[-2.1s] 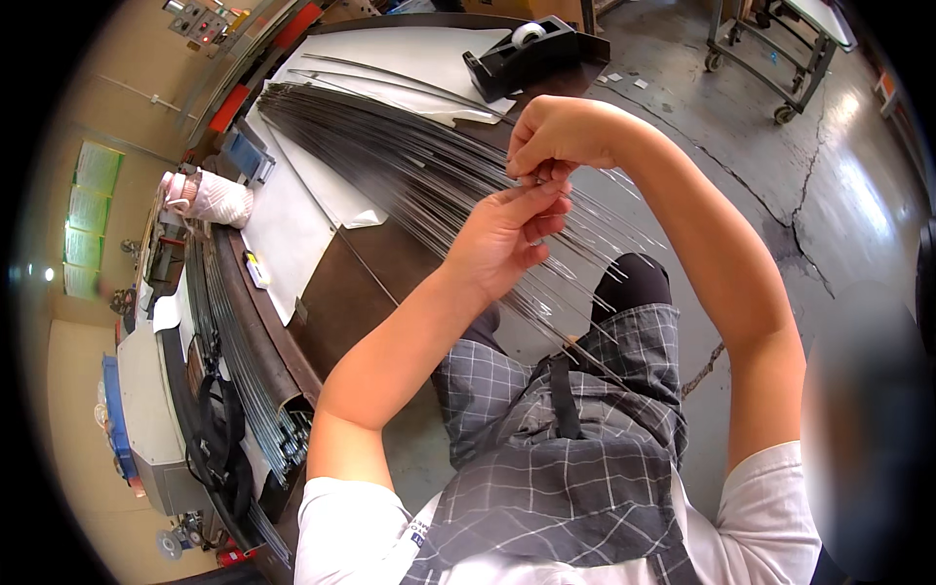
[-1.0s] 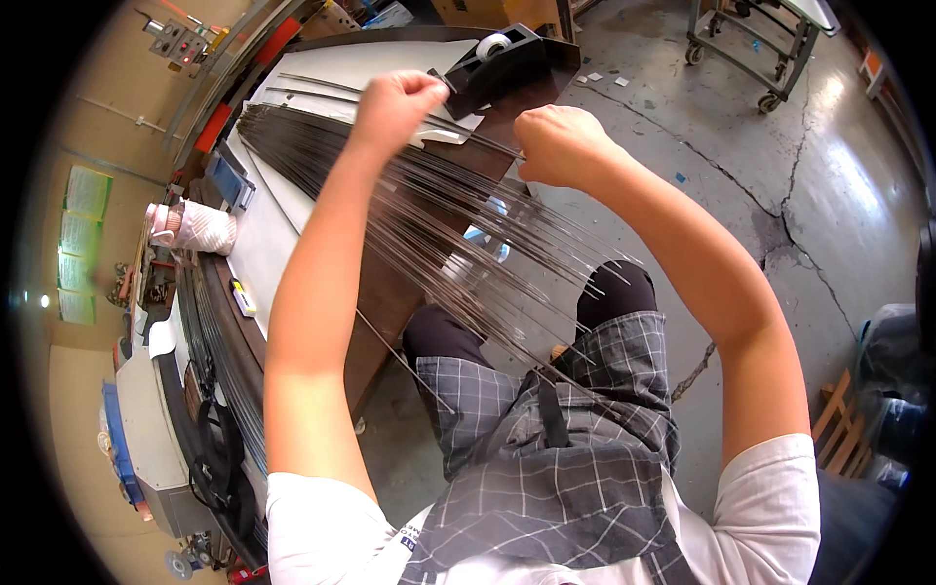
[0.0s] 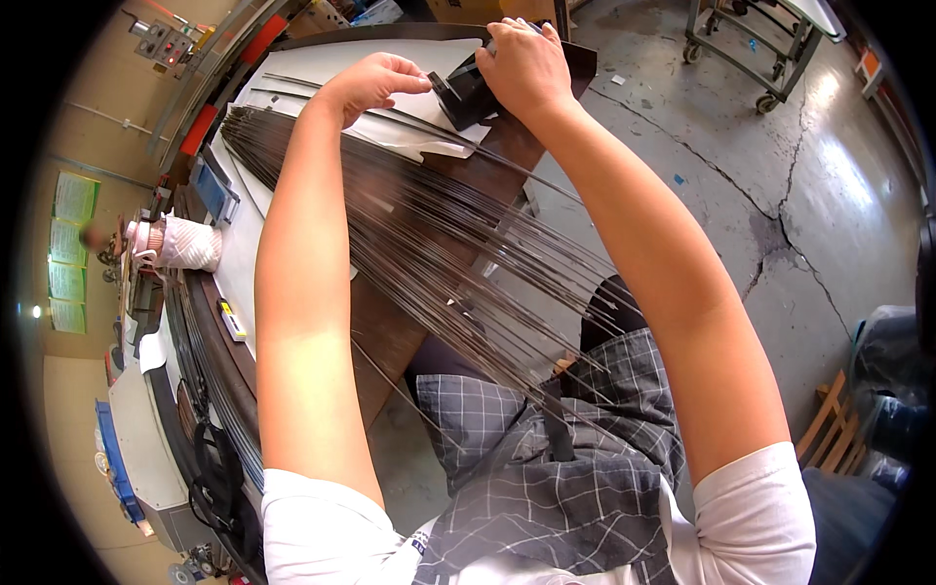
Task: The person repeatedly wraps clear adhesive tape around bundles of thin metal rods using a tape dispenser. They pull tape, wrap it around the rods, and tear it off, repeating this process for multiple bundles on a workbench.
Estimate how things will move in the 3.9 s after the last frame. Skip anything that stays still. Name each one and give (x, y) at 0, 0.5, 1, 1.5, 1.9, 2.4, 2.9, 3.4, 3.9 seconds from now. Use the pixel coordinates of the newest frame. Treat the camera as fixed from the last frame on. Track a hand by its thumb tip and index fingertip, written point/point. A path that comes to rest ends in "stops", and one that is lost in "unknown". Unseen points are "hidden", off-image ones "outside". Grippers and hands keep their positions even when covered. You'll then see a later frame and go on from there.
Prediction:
piece of clear tape: (434, 82) (457, 134) (495, 229) (576, 291) (600, 298) (611, 283) (612, 281) stops
left hand: (428, 83)/(420, 87) (401, 107)/(394, 105) (468, 208)/(475, 210) (562, 281)/(566, 281) (590, 292)/(592, 295) (604, 284)/(606, 284) (602, 282)/(605, 280) (608, 281)/(603, 277) (621, 283)/(610, 274)
right hand: (488, 45)/(496, 41) (494, 44)/(501, 34) (574, 216)/(580, 217) (572, 235)/(586, 237) (578, 237)/(592, 238) (566, 242)/(578, 243) (564, 246)/(574, 244) (563, 242)/(571, 240) (560, 249)/(573, 249)

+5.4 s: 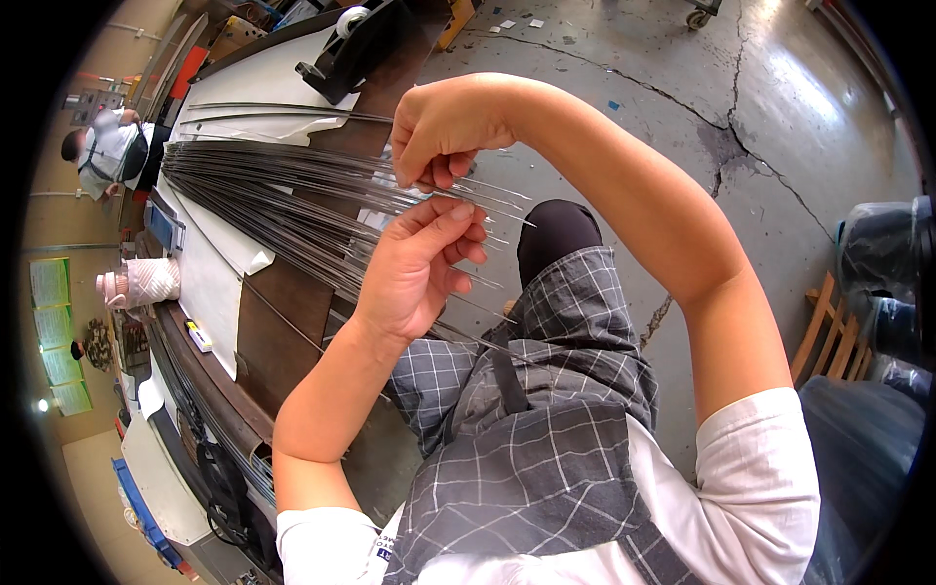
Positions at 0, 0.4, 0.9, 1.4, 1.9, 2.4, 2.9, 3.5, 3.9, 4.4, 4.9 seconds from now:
thin metal rod bundle: (369, 177) (365, 179) (348, 164) (371, 118) (362, 113) stops
piece of clear tape: (468, 205) (463, 204) (446, 174) hidden hidden hidden hidden hidden hidden hidden hidden
piece of clear tape: hidden hidden hidden hidden (326, 61) (308, 67) (307, 78) (342, 165) (434, 204) (462, 198) (463, 194)
left hand: (457, 205)/(470, 213) (453, 206)/(468, 209) (452, 169)/(460, 182) (450, 157)/(459, 182) (316, 62)/(320, 63) (300, 69)/(299, 72) (305, 79)/(302, 84) (320, 162)/(329, 161) (419, 206)/(429, 204) (460, 201)/(468, 202) (456, 198)/(462, 196)
right hand: (401, 189)/(419, 185) (399, 191)/(417, 191) (404, 173)/(401, 172) (435, 145)/(442, 129) (348, 20)/(360, 6) (344, 23)/(357, 19) (348, 26)/(358, 17) (412, 149)/(426, 143) (454, 176)/(473, 170) (425, 179)/(441, 177) (423, 180)/(435, 177)

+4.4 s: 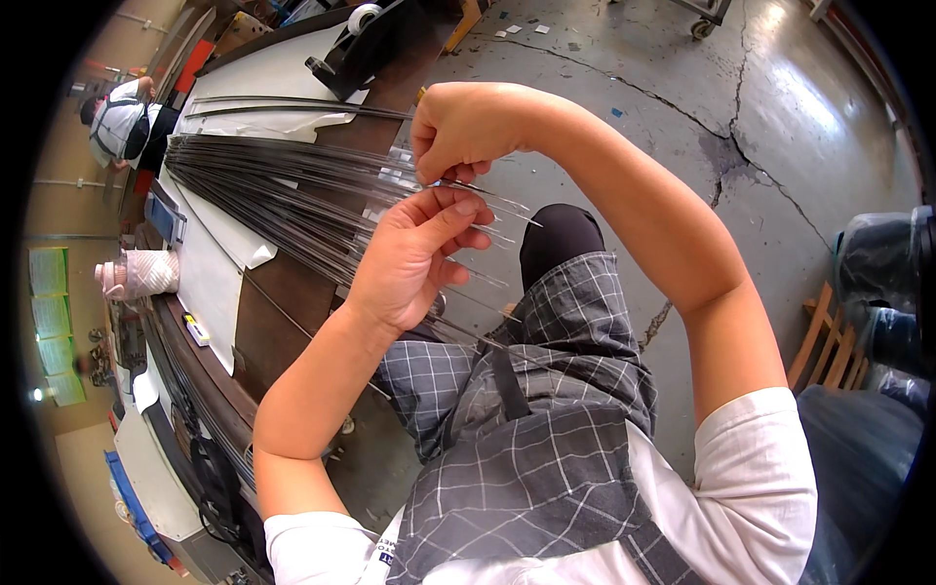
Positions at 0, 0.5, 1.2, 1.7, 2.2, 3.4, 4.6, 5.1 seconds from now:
thin metal rod bundle: (374, 165) (375, 165) (368, 172) (367, 176) (367, 179) (343, 151) (343, 109) (343, 109)
piece of clear tape: (471, 197) (471, 194) (458, 203) (461, 209) (454, 205) (454, 156) hidden hidden
piece of clear tape: hidden hidden hidden hidden hidden hidden (317, 61) (313, 82)
left hand: (468, 200)/(476, 202) (465, 198)/(470, 196) (431, 197)/(463, 212) (454, 215)/(458, 222) (447, 207)/(457, 213) (466, 150)/(480, 161) (311, 64)/(309, 70) (309, 92)/(304, 95)
right hand: (434, 178)/(449, 177) (431, 179)/(443, 176) (416, 188)/(432, 180) (415, 188)/(434, 182) (400, 191)/(419, 193) (416, 158)/(412, 150) (350, 21)/(367, 16) (356, 28)/(365, 19)

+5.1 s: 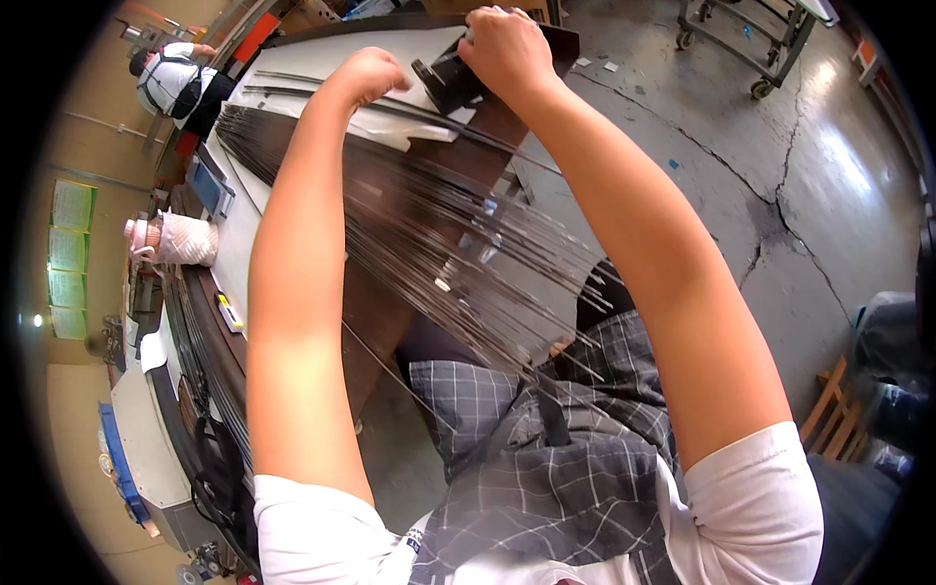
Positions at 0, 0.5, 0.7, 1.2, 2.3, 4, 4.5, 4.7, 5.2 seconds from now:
thin metal rod bundle: hidden hidden (457, 174) (462, 183) (478, 191) (476, 202) (475, 201) (477, 204) (474, 189)
piece of clear tape: (408, 83) (459, 150) (487, 198) (517, 217) (536, 214) (529, 223) (526, 222) (527, 221) (521, 201)
left hand: (403, 92)/(396, 94) (444, 144)/(450, 145) (479, 195)/(483, 194) (507, 218)/(509, 218) (528, 217)/(533, 219) (523, 230)/(531, 236) (523, 227)/(533, 233) (525, 225)/(534, 231) (531, 203)/(533, 207)
right hand: (469, 40)/(479, 33) (490, 163)/(500, 162) (501, 185)/(506, 181) (503, 196)/(505, 193) (495, 197)/(504, 197) (488, 210)/(497, 211) (486, 210)/(498, 213) (485, 211)/(499, 212) (486, 201)/(504, 200)

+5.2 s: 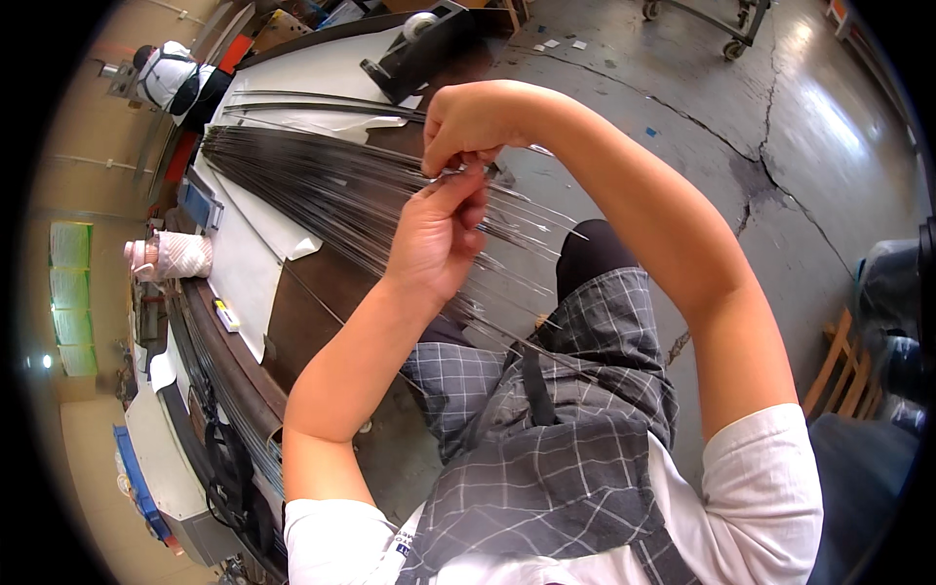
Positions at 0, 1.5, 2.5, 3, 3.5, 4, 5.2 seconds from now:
thin metal rod bundle: (402, 159) (378, 112) stops
thin metal rod bundle: hidden hidden hidden (394, 149) (392, 164) stops
piece of clear tape: hidden (367, 68) (362, 146) (369, 164) (446, 185) (450, 186) (434, 189)
left hand: (469, 169)/(474, 173) (365, 68)/(359, 75) (354, 143)/(359, 147) (363, 163)/(368, 163) (440, 192)/(448, 190) (447, 194)/(453, 192) (413, 186)/(447, 209)
right hand: (431, 175)/(449, 172) (414, 27)/(417, 26) (429, 144)/(425, 139) (432, 154)/(433, 154) (419, 175)/(425, 176) (417, 176)/(423, 177) (405, 184)/(420, 176)

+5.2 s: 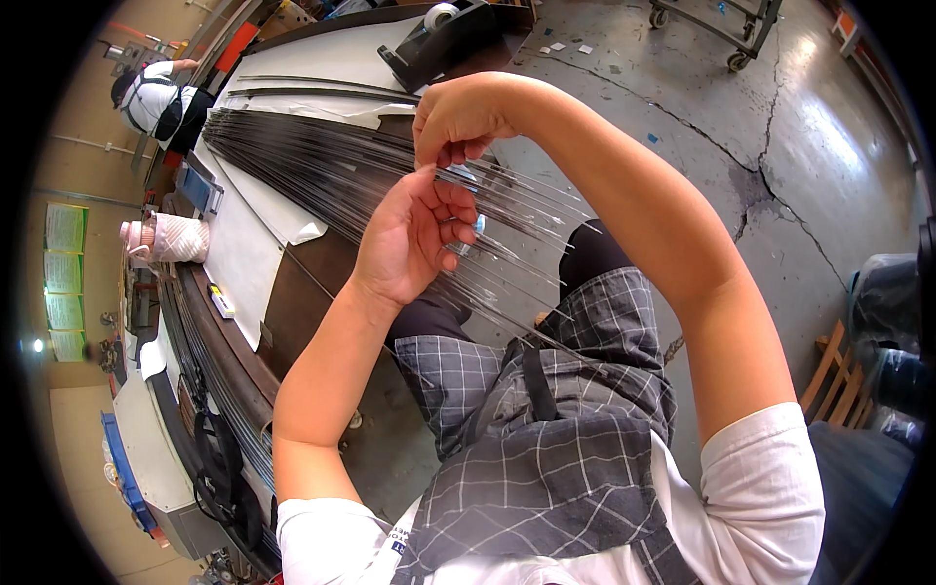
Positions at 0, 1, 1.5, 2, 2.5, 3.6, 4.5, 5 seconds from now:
thin metal rod bundle: (402, 158) (403, 164) (403, 166) (403, 154) (390, 141) (430, 111) stops
piece of clear tape: hidden hidden hidden hidden hidden (390, 49) (380, 98) (452, 188)
left hand: (429, 171)/(462, 196) (454, 188)/(467, 195) (456, 188)/(471, 191) (463, 178)/(473, 182) (487, 147)/(492, 169) (385, 48)/(384, 51) (377, 98)/(377, 102) (445, 186)/(451, 189)
right hand: (420, 170)/(434, 163) (417, 172)/(424, 171) (423, 175)/(426, 175) (424, 168)/(418, 169) (433, 152)/(428, 150) (421, 18)/(436, 19) (422, 37)/(430, 28) (503, 161)/(501, 159)

